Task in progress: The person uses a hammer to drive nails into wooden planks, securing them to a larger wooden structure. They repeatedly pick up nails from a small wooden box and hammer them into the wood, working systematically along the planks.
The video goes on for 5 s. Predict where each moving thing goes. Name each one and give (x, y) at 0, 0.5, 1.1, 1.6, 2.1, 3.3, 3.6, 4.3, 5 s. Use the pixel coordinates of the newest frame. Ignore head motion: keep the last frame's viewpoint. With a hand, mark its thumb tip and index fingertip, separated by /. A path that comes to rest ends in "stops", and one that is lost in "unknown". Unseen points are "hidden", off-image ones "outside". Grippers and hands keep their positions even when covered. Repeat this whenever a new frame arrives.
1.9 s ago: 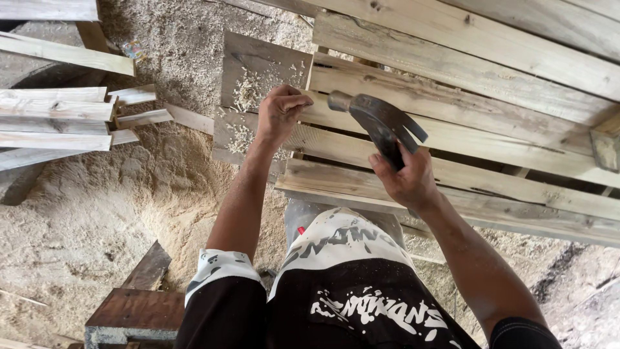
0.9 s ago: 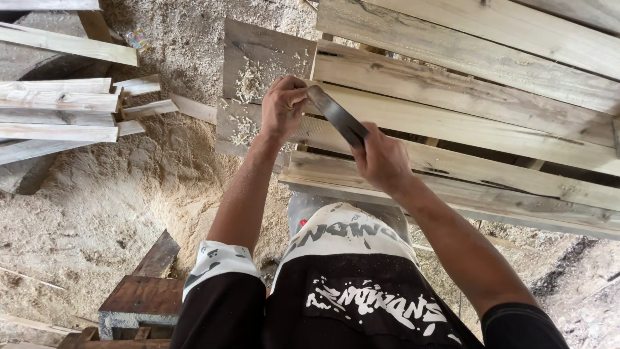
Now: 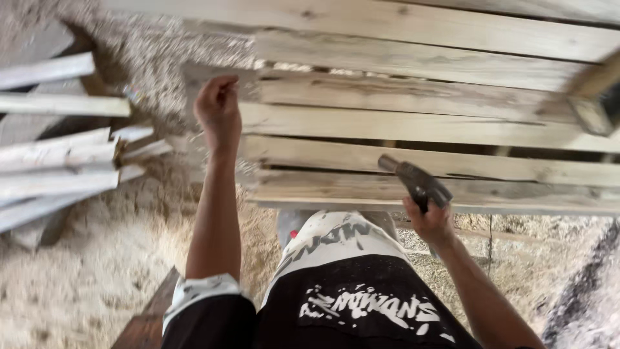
claw hammer with black handle: (418, 190) (449, 194) (479, 201) (458, 185) (414, 160) (321, 109) (317, 103) (301, 101) (305, 100)
left hand: (230, 86)/(236, 81) (586, 108)/(590, 107) (590, 94)/(591, 90) (488, 108)/(492, 103) (261, 98)/(263, 95) (269, 81)/(276, 75) (270, 82)/(275, 77) (270, 79)/(278, 78) (273, 81)/(280, 79)
right hand: (408, 196)/(407, 184) (450, 202)/(447, 197) (473, 208)/(476, 191) (454, 200)/(451, 199) (405, 170)/(410, 171) (312, 119)/(317, 107) (307, 112)/(313, 99) (302, 115)/(312, 107) (306, 116)/(315, 110)

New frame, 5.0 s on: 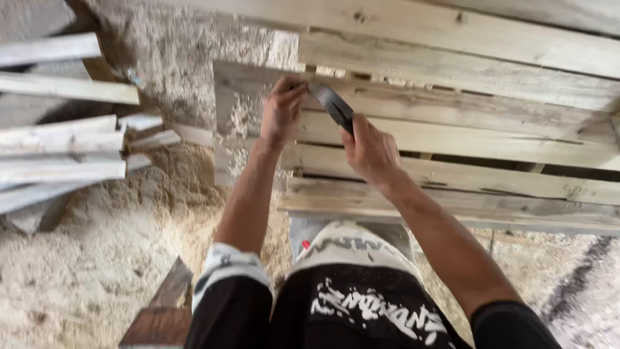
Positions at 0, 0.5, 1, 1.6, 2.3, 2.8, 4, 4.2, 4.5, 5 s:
claw hammer with black handle: (344, 116) (477, 212) (494, 215) (493, 212) (497, 211) (494, 205) (401, 91) (385, 77) (360, 67) (364, 73)
small steel nail: hidden hidden hidden hidden outside hidden (321, 45) stops
left hand: (306, 90)/(314, 88) (275, 74)/(283, 64) (449, 93)/(446, 89) outside outside (511, 117)/(507, 116) (315, 45)/(319, 39) stops
right hand: (343, 134)/(353, 127) (463, 217)/(465, 218) (486, 220)/(481, 219) (492, 222)/(489, 214) (498, 224)/(492, 217) (488, 213)/(484, 213) (389, 100)/(394, 96) (372, 94)/(379, 74) (355, 81)/(368, 73) (358, 92)/(365, 76)

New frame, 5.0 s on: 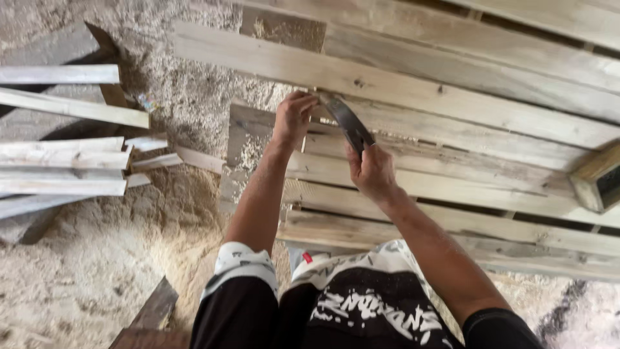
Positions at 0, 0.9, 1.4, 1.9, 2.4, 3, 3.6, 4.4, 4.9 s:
claw hammer with black handle: (355, 132) (474, 253) (487, 250) (495, 259) (470, 231) (454, 209) (401, 142) (382, 107) (375, 101)
small steel nail: hidden hidden hidden hidden (616, 175) (331, 65) (325, 64) (328, 64) (330, 67)
left hand: (315, 103)/(319, 98) (346, 99)/(356, 95) (612, 179)/(611, 179) (603, 167)/(597, 167) (617, 176)/outside (329, 66)/(330, 64) (324, 64)/(326, 60) stops
right hand: (349, 147)/(356, 134) (463, 250)/(471, 245) (480, 242)/(482, 234) (486, 243)/(490, 239) (468, 236)/(473, 234) (440, 215)/(438, 223) (391, 145)/(386, 149) (370, 110)/(368, 112) (365, 108)/(367, 98)

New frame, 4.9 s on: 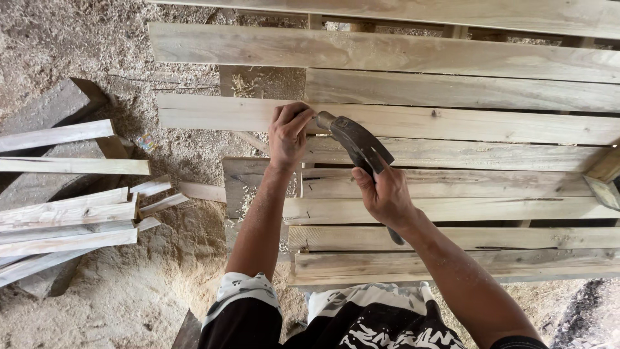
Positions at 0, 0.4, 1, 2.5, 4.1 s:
claw hammer with black handle: (366, 160) (359, 156) (360, 166) (466, 251) (427, 212)
left hand: (305, 113)/(314, 109) (306, 113)/(313, 108) (306, 119)/(314, 113) (597, 191)/(599, 187) unknown
right hand: (356, 170)/(357, 155) (347, 166)/(353, 155) (347, 173)/(354, 160) (446, 242)/(449, 221) (425, 211)/(432, 202)

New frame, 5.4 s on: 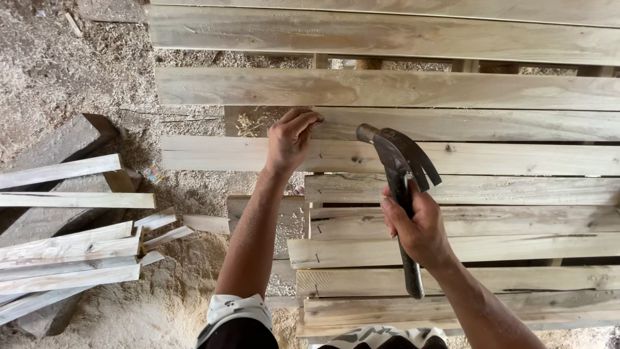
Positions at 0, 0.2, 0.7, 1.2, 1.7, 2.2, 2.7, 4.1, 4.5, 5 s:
claw hammer with black handle: (398, 184) (394, 179) (389, 172) (365, 166) (364, 168) (369, 164) (487, 269) (504, 304) (473, 255) (418, 190)
left hand: (314, 117)/(320, 115) (311, 118)/(319, 114) (313, 117)/(320, 114) (313, 117)/(321, 114) (315, 120)/(321, 116) (315, 114)/(322, 115) (312, 95)/(323, 88) outside (425, 66)/(422, 65) (315, 76)/(317, 72)
right hand: (386, 200)/(383, 198) (385, 191)/(377, 191) (382, 183)/(375, 183) (355, 173)/(365, 162) (354, 178)/(360, 163) (363, 177)/(367, 182) (469, 261)/(481, 253) (462, 260)/(468, 248) (467, 261)/(476, 253) (404, 202)/(403, 197)

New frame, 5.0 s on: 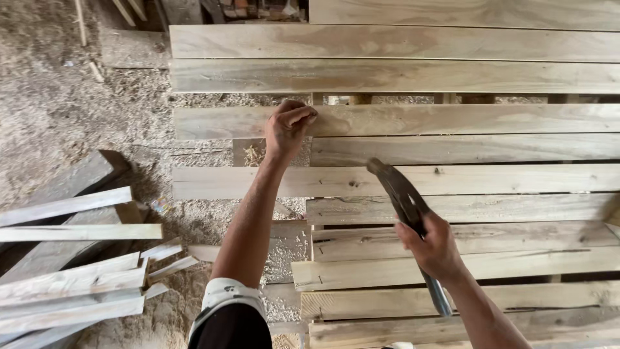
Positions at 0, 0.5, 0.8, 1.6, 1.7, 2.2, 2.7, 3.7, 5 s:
claw hammer with black handle: (411, 215) (378, 167) (351, 157) (346, 152) (348, 152) (426, 226) (477, 303) (469, 286) (453, 234)
left hand: (312, 115)/(314, 112) (318, 115)/(317, 114) (317, 116)/(316, 114) (314, 116)/(316, 115) (314, 115)/(316, 113) (296, 112)/(301, 110) (417, 151)/(420, 150) outside (293, 82)/(296, 73)
right hand: (399, 227)/(398, 222) (367, 178)/(367, 171) (343, 161)/(351, 162) (341, 162)/(351, 155) (339, 158)/(352, 155) (415, 235)/(420, 229) (469, 298)/(475, 287) (553, 238)/(564, 232) (443, 247)/(442, 248)

